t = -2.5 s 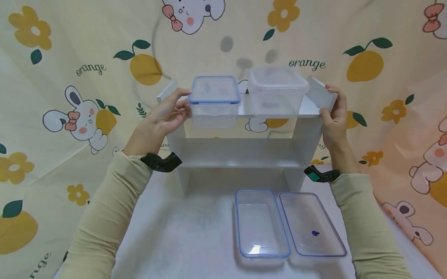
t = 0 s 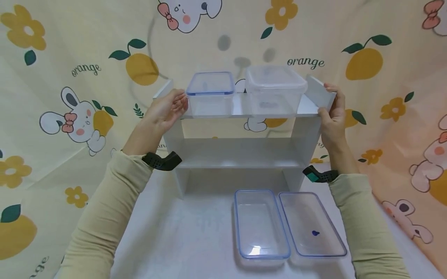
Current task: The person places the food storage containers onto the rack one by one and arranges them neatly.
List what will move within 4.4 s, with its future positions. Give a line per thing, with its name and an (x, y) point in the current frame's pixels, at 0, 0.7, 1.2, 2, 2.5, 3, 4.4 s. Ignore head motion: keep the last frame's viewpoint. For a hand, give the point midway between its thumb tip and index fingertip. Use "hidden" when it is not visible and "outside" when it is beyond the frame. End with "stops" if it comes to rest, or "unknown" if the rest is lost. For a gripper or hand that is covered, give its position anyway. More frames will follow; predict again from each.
left hand: (190, 91) (191, 103) (199, 117) (207, 149) (217, 162) (228, 179) (247, 219)

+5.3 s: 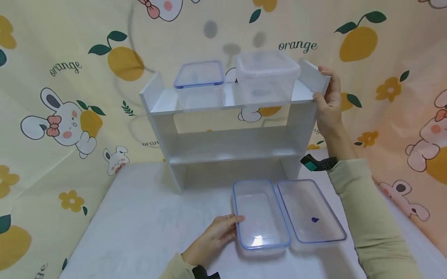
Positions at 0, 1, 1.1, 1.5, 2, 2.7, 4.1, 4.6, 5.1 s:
long clear container with plain blue-rimmed lid: (261, 216) (261, 216) (261, 216) (261, 217) (260, 217) (256, 219) (257, 198) (262, 187) (268, 171)
left hand: (247, 216) (248, 219) (248, 219) (248, 220) (248, 221) (241, 216) (238, 197) (243, 186) (248, 174)

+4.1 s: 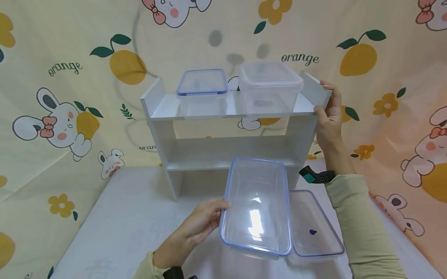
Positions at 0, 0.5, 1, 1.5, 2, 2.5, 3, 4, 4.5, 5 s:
long clear container with plain blue-rimmed lid: (257, 208) (263, 197) (269, 180) (269, 172) (268, 167) (269, 164) (269, 158) (267, 149) (268, 148) (270, 144)
left hand: (237, 205) (242, 195) (248, 183) (249, 175) (247, 169) (250, 164) (251, 160) (250, 155) (255, 162) (257, 156)

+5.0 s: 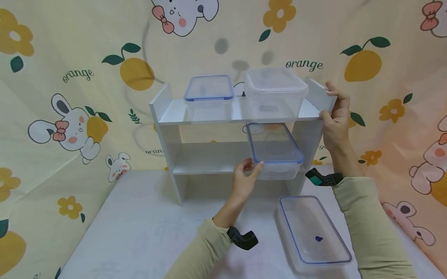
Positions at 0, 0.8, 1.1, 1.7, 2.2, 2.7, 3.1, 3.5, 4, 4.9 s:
long clear container with blue valve on lid: (314, 231) (314, 231) (314, 231) (314, 231) (314, 231) (315, 230) (315, 231) (314, 231) (308, 231) (292, 236)
left hand: (262, 161) (259, 179) (264, 189) (274, 206) (282, 218) (292, 225) (296, 229) (296, 230) (290, 231) (275, 232)

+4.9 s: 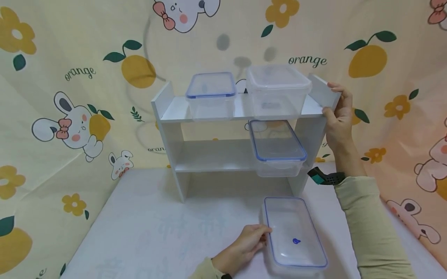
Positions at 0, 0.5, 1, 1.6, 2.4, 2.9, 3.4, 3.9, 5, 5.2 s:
long clear container with blue valve on lid: (294, 233) (285, 233) (277, 232) (268, 233) (256, 230) (250, 227) (246, 225) (243, 222) (231, 215) (233, 215)
left hand: (277, 230) (267, 230) (259, 229) (251, 228) (239, 226) (233, 223) (229, 220) (226, 217) (215, 210) (215, 209)

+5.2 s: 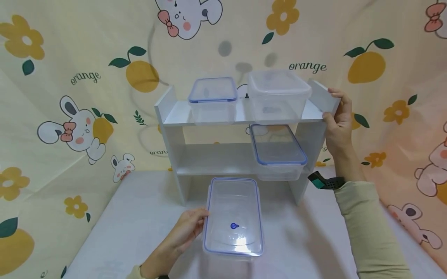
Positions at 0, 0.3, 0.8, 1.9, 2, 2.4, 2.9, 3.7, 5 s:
long clear container with blue valve on lid: (234, 218) (231, 215) (229, 206) (225, 185) (225, 184) (222, 180) (225, 176) (217, 171) (216, 157)
left hand: (216, 212) (213, 210) (210, 203) (205, 184) (206, 183) (203, 178) (206, 176) (199, 168) (197, 159)

